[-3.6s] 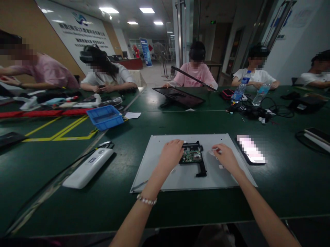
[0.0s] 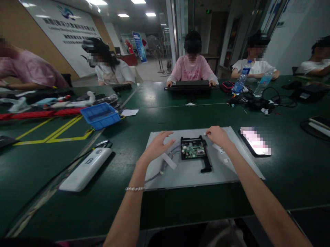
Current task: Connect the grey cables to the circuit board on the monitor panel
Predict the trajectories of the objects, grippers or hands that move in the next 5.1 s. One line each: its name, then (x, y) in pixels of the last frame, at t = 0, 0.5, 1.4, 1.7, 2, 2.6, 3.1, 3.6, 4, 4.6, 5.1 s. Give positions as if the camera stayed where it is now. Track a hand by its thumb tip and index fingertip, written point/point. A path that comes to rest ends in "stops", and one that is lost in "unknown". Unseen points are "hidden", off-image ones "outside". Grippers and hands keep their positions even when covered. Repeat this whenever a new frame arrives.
long white tape strip: (169, 161) (169, 159) (163, 148) stops
small square white tape piece: (205, 134) (205, 134) (201, 132) (195, 135) (188, 136) stops
short white tape strip: (217, 148) (217, 148) (217, 148) (217, 148) (217, 148) (217, 148) (216, 147) (216, 146) (210, 145) (207, 146) (207, 147)
left hand: (175, 141)/(174, 134) (164, 153)/(168, 153) (189, 160)/(186, 135) (189, 159)/(186, 134) (189, 160)/(186, 134) (189, 159)/(186, 135) (191, 160)/(186, 135) (205, 162)/(205, 144) (205, 160)/(205, 144) (205, 159)/(207, 148) (204, 157)/(207, 149)
right hand: (209, 134)/(206, 135) (209, 134)/(206, 135) (202, 133)/(198, 133) (194, 136)/(192, 135) (190, 136)/(187, 137) (190, 139)/(187, 139) (198, 136)/(194, 134) (218, 148)/(216, 145) (214, 146)/(210, 145) (210, 147)/(207, 146) (210, 149)/(207, 148)

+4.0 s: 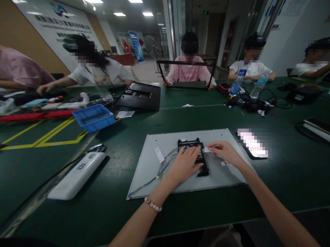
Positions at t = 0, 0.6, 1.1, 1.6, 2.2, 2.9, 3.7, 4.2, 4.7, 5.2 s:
long white tape strip: (159, 154) (159, 154) (159, 154) (159, 154) (160, 165) (164, 167) (167, 168) hidden hidden hidden
short white tape strip: (207, 150) (205, 151) (204, 152) (207, 151) (207, 151) (205, 155) (208, 152) (208, 152) (214, 149) (214, 148)
left hand: (202, 164)/(203, 148) (202, 163)/(204, 151) (201, 161)/(205, 153) (162, 147)/(162, 140) (156, 151)/(158, 151) (163, 166)/(166, 162) (172, 171)/(166, 157) (171, 172)/(172, 160) (158, 163)/(164, 158) (166, 159)/(166, 154)
right hand: (211, 150)/(207, 149) (208, 151)/(205, 150) (208, 152)/(204, 152) (212, 150)/(208, 149) (212, 149)/(207, 149) (171, 175)/(170, 175) (202, 155)/(197, 152) (206, 156)/(204, 146) (215, 148)/(214, 146) (218, 145)/(216, 143)

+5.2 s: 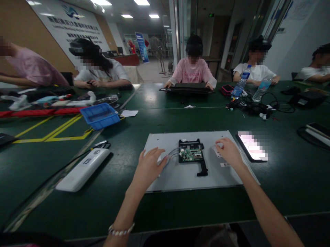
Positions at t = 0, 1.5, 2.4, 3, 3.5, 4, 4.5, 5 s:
small square white tape piece: (184, 140) (184, 140) (203, 139) (183, 140) stops
short white tape strip: (214, 149) (215, 150) (215, 150) (215, 150) (216, 150) (216, 150) (216, 150) (217, 142)
left hand: (167, 157)/(167, 153) (195, 139)/(194, 134) (186, 163)/(182, 138) (185, 163)/(181, 138) (186, 164)/(183, 138) (188, 164)/(185, 136) unknown
right hand: (218, 146)/(216, 144) (217, 146)/(215, 143) (205, 139)/(203, 140) (187, 142)/(184, 144) (191, 142)/(188, 139) (218, 152)/(217, 147) (217, 151)/(214, 147) (217, 141)/(217, 128)

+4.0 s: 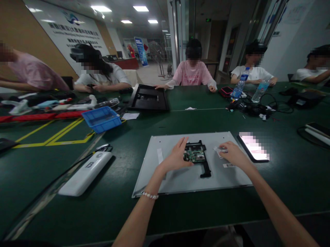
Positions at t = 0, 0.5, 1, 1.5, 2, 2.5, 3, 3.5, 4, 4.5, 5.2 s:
short white tape strip: (219, 151) (218, 151) (219, 143) (228, 128) (268, 145) (222, 153) (208, 154) stops
right hand: (221, 153)/(219, 148) (220, 152)/(216, 148) (220, 142)/(219, 129) (233, 128)/(253, 113) (270, 150)/(304, 142) (224, 154)/(223, 151) (211, 153)/(208, 153) (208, 155)/(206, 154) (210, 154)/(208, 154) (212, 154)/(208, 155) (214, 153)/(209, 153)

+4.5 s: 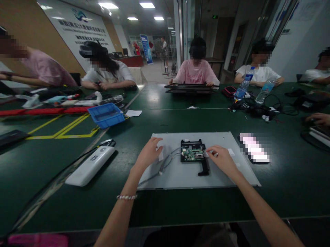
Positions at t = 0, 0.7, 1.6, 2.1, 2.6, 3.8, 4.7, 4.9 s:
long white tape strip: (161, 155) (163, 155) (165, 159) (168, 163) (169, 162) (169, 161) (161, 151) (160, 150)
small square white tape piece: (186, 141) (186, 141) (186, 141) (186, 141) (186, 141) (186, 141) (197, 136) (209, 139)
short white tape strip: (208, 152) (207, 154) (206, 155) (206, 155) hidden (219, 149) hidden hidden
left hand: (163, 146)/(165, 140) (160, 147)/(161, 148) (166, 160)/(169, 156) (166, 162)/(167, 155) (165, 158)/(167, 156) (167, 158)/(168, 155) (155, 150)/(159, 146) (155, 148)/(158, 143)
right hand: (210, 153)/(207, 154) (212, 152)/(208, 152) (173, 177)/(167, 170) (169, 199)/(167, 177) (196, 163)/(190, 158) (222, 147)/(220, 143) (196, 138)/(195, 136) (212, 140)/(208, 140)

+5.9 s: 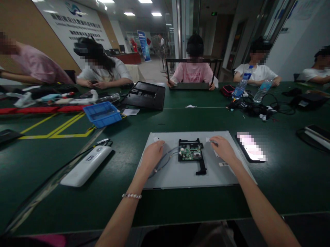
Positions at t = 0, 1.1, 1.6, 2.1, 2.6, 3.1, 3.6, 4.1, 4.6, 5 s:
small square white tape piece: (208, 139) (208, 139) (208, 139) (207, 139) (206, 141) (206, 141) (206, 142) (197, 136) (185, 139) (184, 139)
left hand: (164, 148)/(167, 144) (189, 158)/(185, 137) (186, 161)/(183, 137) (186, 161)/(184, 138) (165, 145)/(163, 134) (160, 148)/(164, 137) (173, 146)/(173, 134) (188, 159)/(183, 139) stops
right hand: (214, 144)/(209, 141) (214, 148)/(212, 145) (213, 143)/(211, 140) (210, 141)/(208, 141) (210, 143)/(208, 143) (210, 144)/(207, 144) (210, 143)/(207, 144) (198, 137)/(197, 137) (187, 140)/(186, 141) (186, 141)/(185, 142)

